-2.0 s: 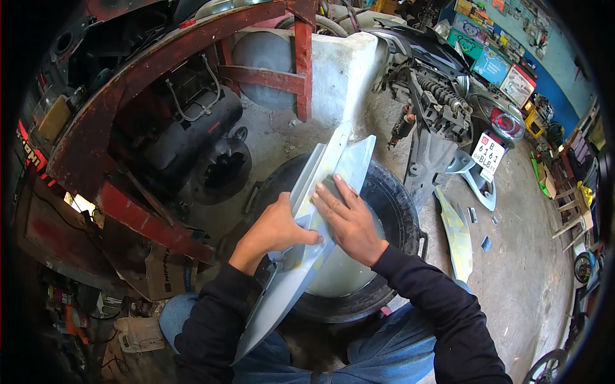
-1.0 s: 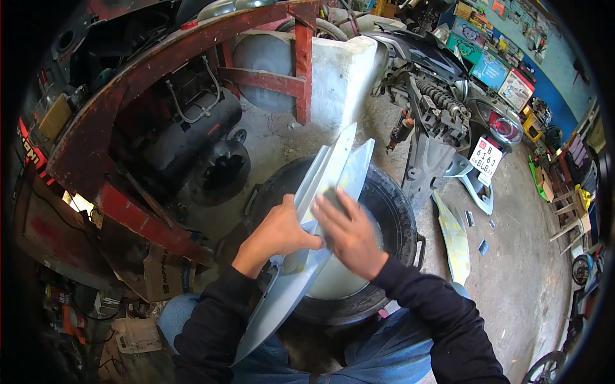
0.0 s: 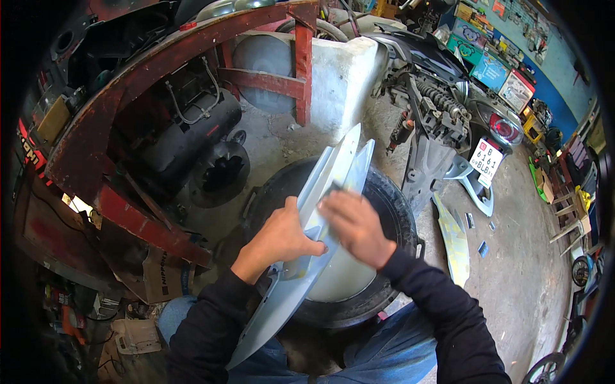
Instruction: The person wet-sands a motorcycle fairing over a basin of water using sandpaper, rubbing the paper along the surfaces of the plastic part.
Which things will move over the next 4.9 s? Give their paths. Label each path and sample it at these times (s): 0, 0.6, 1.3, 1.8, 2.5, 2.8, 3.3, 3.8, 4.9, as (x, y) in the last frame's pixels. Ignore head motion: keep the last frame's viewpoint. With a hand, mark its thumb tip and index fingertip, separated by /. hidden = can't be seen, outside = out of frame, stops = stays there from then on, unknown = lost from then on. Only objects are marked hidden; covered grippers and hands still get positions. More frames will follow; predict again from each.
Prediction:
dark sandpaper piece: (335, 198) (333, 201) (333, 200) (343, 193) (339, 195) (337, 206) (335, 216) (339, 206) (341, 202)
right hand: (334, 223)/(318, 207) (332, 228)/(317, 208) (331, 228)/(319, 210) (334, 228)/(320, 210) (332, 229)/(317, 210) (335, 226)/(323, 206) (328, 248)/(315, 227) (333, 236)/(322, 215) (338, 231)/(324, 213)

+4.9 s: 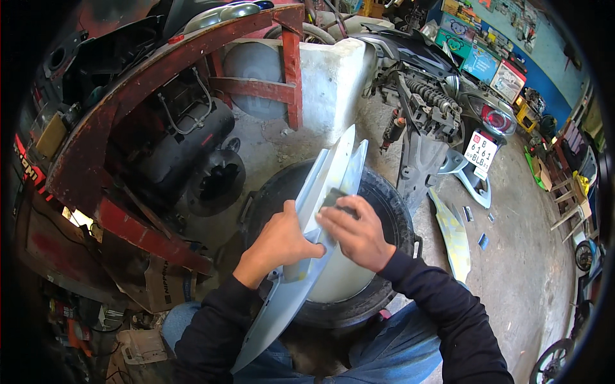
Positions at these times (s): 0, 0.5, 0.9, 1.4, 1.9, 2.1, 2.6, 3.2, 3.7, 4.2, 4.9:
dark sandpaper piece: (336, 203) (339, 197) (330, 201) (331, 211) (338, 201) (339, 191) (350, 174) (334, 201) (348, 170) (338, 191) (335, 199)
right hand: (335, 232)/(321, 215) (335, 231)/(320, 215) (336, 222)/(318, 206) (330, 239)/(312, 225) (333, 229)/(317, 215) (334, 220)/(318, 205) (346, 203)/(333, 184) (333, 227)/(313, 211) (345, 204)/(327, 179) (341, 215)/(323, 200) (331, 222)/(317, 208)

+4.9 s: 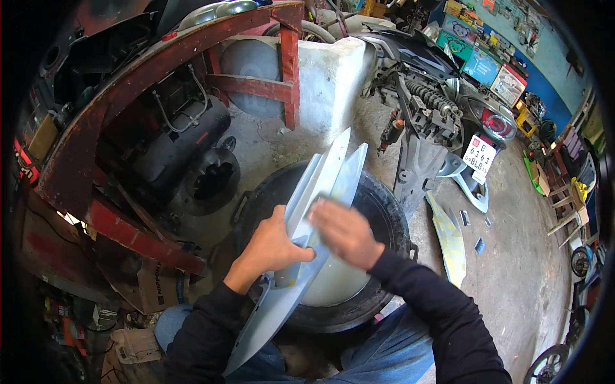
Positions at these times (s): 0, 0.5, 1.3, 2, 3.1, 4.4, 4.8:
dark sandpaper piece: (330, 204) (334, 198) (329, 209) (332, 195) (341, 188) (345, 173) (346, 181)
right hand: (325, 226)/(311, 213) (328, 224)/(316, 208) (326, 229)/(312, 210) (327, 222)/(311, 207) (338, 212)/(323, 196) (343, 196)/(329, 182) (340, 201)/(329, 187)

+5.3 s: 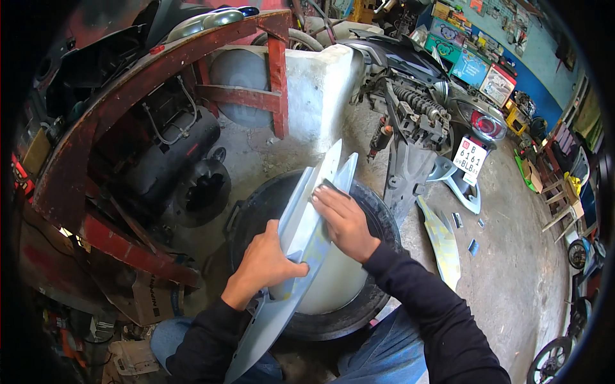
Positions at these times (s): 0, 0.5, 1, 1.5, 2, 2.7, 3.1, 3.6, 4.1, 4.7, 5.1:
dark sandpaper piece: (332, 189) (330, 198) (333, 201) (329, 205) (322, 207) (337, 179) (311, 222) (311, 225) (311, 226) (311, 227) (333, 181)
right hand: (328, 211)/(314, 197) (329, 213)/(312, 200) (328, 224)/(316, 210) (328, 223)/(313, 208) (324, 226)/(304, 212) (332, 202)/(318, 182) (312, 248)/(293, 233) (313, 250)/(294, 236) (314, 238)/(300, 223) (313, 253)/(295, 238) (330, 201)/(318, 185)

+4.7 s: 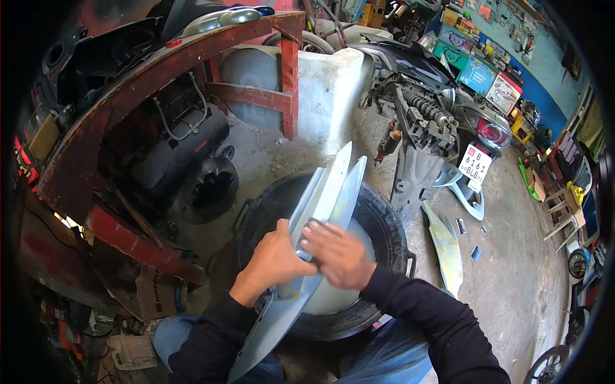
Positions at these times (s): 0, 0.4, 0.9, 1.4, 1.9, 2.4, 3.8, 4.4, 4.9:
dark sandpaper piece: (322, 228) (345, 184) (349, 181) (347, 184) hidden hidden (349, 182) (321, 225) (322, 227)
right hand: (323, 253)/(306, 238) (342, 203)/(331, 186) (348, 196)/(334, 183) (344, 208)/(331, 187) (338, 217)/(325, 199) (342, 215)/(325, 203) (345, 204)/(334, 187) (324, 249)/(307, 237) (323, 250)/(307, 238)

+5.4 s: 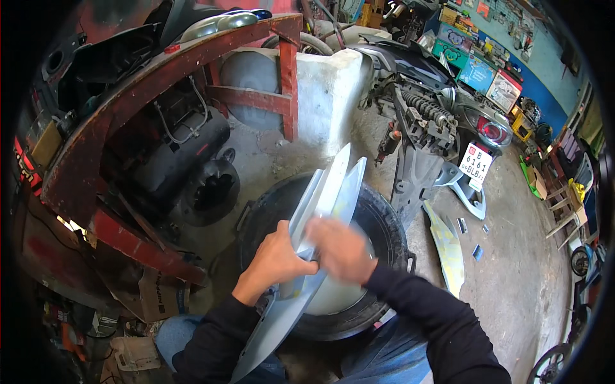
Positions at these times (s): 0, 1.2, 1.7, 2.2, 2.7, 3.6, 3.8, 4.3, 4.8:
pale blue motorcycle fairing: (303, 258) (317, 226) (323, 223) (319, 226) (321, 233) (325, 241) (326, 241) (319, 236) (311, 233)
left hand: (315, 262)/(289, 230) (326, 248)/(298, 207) (328, 254)/(299, 210) (328, 253)/(298, 212) (328, 262)/(301, 222) (327, 290)/(296, 252) (328, 289)/(297, 253) (299, 231)/(296, 247) (295, 226)/(298, 229)
right hand: (331, 223)/(321, 209) (350, 224)/(317, 200) (361, 201)/(335, 162) (346, 225)/(316, 202) (361, 189)/(334, 151) (356, 201)/(332, 161) (359, 200)/(336, 156) (346, 214)/(323, 176) (343, 219)/(315, 188)

